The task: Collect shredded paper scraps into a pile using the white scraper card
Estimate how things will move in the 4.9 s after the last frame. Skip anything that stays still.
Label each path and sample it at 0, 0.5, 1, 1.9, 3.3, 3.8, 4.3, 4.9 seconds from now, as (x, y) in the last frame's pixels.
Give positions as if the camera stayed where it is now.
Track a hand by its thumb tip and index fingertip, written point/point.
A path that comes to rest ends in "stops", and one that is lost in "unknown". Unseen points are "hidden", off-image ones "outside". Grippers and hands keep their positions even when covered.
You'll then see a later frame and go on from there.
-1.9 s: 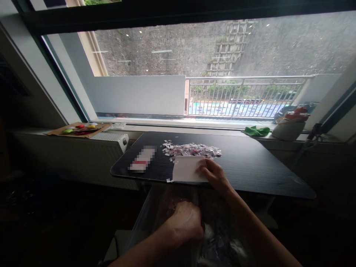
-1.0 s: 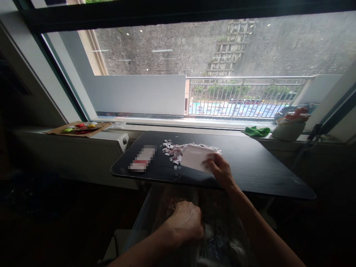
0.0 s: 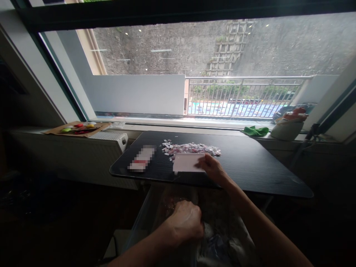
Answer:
white scraper card: (189, 162) (190, 166) (191, 167) (190, 166) (196, 166) (197, 170) (203, 161) (208, 156)
clear plastic bin: (186, 229) (186, 230) (186, 229) (185, 229) (182, 219) (179, 217) (177, 216) (172, 218)
right hand: (199, 162)/(198, 162) (202, 165)/(202, 166) (201, 167)/(200, 165) (200, 166)/(198, 165) (207, 165)/(205, 165) (207, 167)/(204, 168) (212, 161)/(210, 160) (214, 159)/(214, 159)

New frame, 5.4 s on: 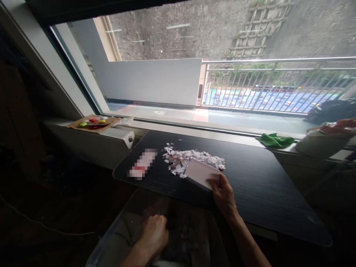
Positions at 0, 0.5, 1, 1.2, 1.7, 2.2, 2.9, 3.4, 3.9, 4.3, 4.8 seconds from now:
white scraper card: (202, 174) (203, 180) (202, 184) (201, 187) (201, 189) (205, 178) (200, 180) (205, 174) (200, 185) (203, 186) (205, 177)
clear plastic bin: (159, 232) (156, 238) (155, 236) (154, 237) (156, 239) (156, 238) (156, 239) (156, 240) (155, 241) (155, 241) (158, 243)
left hand: (159, 231)/(163, 230) (157, 233)/(162, 231) (157, 231)/(164, 231) (157, 230)/(164, 232) (159, 234)/(164, 236) (159, 233)/(163, 235) (160, 232)/(163, 234) (160, 233)/(163, 235) (160, 231)/(165, 235) (160, 232)/(165, 234) (163, 235)/(166, 238)
right hand: (212, 181)/(212, 176) (214, 183)/(213, 176) (212, 185)/(211, 181) (212, 189)/(210, 183) (214, 191)/(211, 185) (214, 183)/(213, 177) (212, 182)/(210, 178) (213, 180)/(213, 175) (211, 186)/(208, 181) (215, 190)/(211, 185) (215, 182)/(214, 176)

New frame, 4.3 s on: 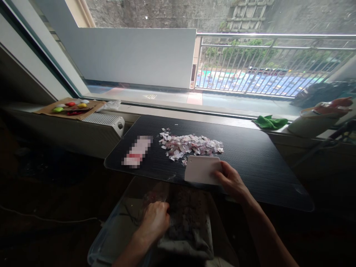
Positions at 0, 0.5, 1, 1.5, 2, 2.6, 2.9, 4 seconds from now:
white scraper card: (202, 170) (205, 160) (204, 162) (198, 162) (201, 165) (193, 170) (193, 169) (180, 173)
clear plastic bin: (158, 222) (161, 224) (169, 227) stops
left hand: (163, 214)/(167, 216) (165, 217)/(168, 218) (174, 219)/(177, 221) (173, 219)/(175, 220) (175, 218)/(178, 219) stops
right hand: (215, 173)/(211, 168) (215, 165)/(214, 159) (215, 166)/(213, 160) (208, 165)/(206, 160) (211, 168)/(208, 162) (205, 171)/(202, 165) (203, 171)/(201, 165) (194, 174)/(191, 168)

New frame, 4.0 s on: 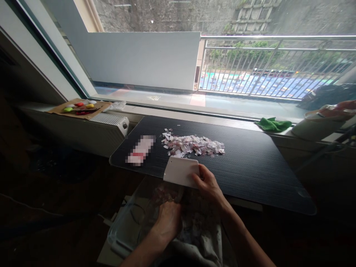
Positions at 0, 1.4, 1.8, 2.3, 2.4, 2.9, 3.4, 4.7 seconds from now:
white scraper card: (181, 172) (215, 163) (215, 166) (214, 173) (212, 176) (213, 178) (211, 160) (195, 170)
clear plastic bin: (170, 222) (161, 222) (161, 221) (162, 220) (162, 220) (162, 220) (162, 220) (173, 223)
left hand: (176, 215)/(179, 217) (165, 212)/(169, 214) (166, 213)/(169, 215) (166, 212)/(170, 214) (166, 212)/(170, 214) (166, 213)/(170, 214) (167, 213)/(170, 215) (180, 216)/(182, 217)
right hand: (195, 173)/(192, 168) (223, 167)/(222, 159) (226, 170)/(223, 164) (225, 175)/(222, 169) (224, 176)/(220, 170) (226, 178)/(222, 171) (221, 165)/(221, 159) (208, 174)/(206, 169)

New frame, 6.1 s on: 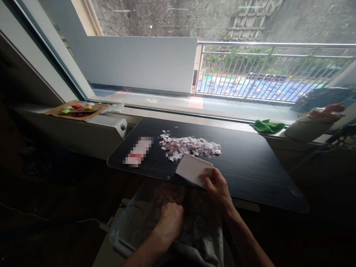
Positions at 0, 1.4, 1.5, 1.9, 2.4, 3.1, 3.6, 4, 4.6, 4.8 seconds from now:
white scraper card: (195, 171) (195, 158) (199, 157) (197, 160) (197, 162) (197, 164) (199, 160) (202, 161) (197, 167) (198, 170)
clear plastic bin: (171, 224) (170, 224) (171, 223) (170, 224) (170, 223) (158, 223) stops
left hand: (177, 216)/(179, 217) (179, 216)/(180, 218) (179, 216)/(180, 218) (178, 218)/(179, 218) (177, 217)/(179, 218) (161, 214)/(165, 216) stops
right hand: (204, 177)/(203, 172) (204, 162)/(203, 157) (206, 162)/(206, 157) (206, 164)/(205, 158) (205, 166)/(204, 161) (207, 166)/(204, 162) (209, 162)/(207, 158) (212, 165)/(210, 160) (208, 169)/(204, 162) (209, 171)/(204, 164)

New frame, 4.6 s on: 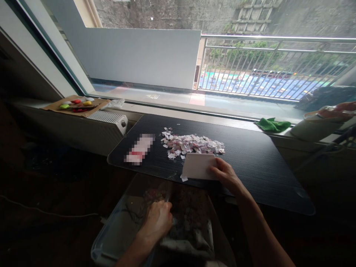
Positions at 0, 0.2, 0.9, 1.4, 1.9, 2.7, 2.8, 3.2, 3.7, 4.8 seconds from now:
white scraper card: (200, 166) (201, 169) (207, 161) (194, 164) (195, 163) (200, 171) (195, 175) (190, 171) (185, 169) (193, 148)
clear plastic bin: (160, 220) (159, 220) (162, 220) (175, 223) (175, 223) (175, 222) (175, 223) (175, 223) (176, 223) (164, 219)
left hand: (164, 213)/(168, 215) (164, 213)/(168, 215) (168, 214)/(170, 215) (182, 216)/(183, 216) (181, 215)/(183, 216) (181, 216)/(183, 216) (181, 215)/(183, 216) (182, 215)/(183, 216) (184, 217)/(185, 217) (168, 214)/(171, 215)
right hand: (211, 168)/(207, 161) (212, 170)/(207, 163) (218, 165)/(216, 160) (206, 166)/(204, 160) (205, 168)/(203, 163) (211, 176)/(209, 171) (208, 178)/(206, 173) (203, 174)/(200, 169) (197, 171)/(195, 166) (203, 154)/(201, 148)

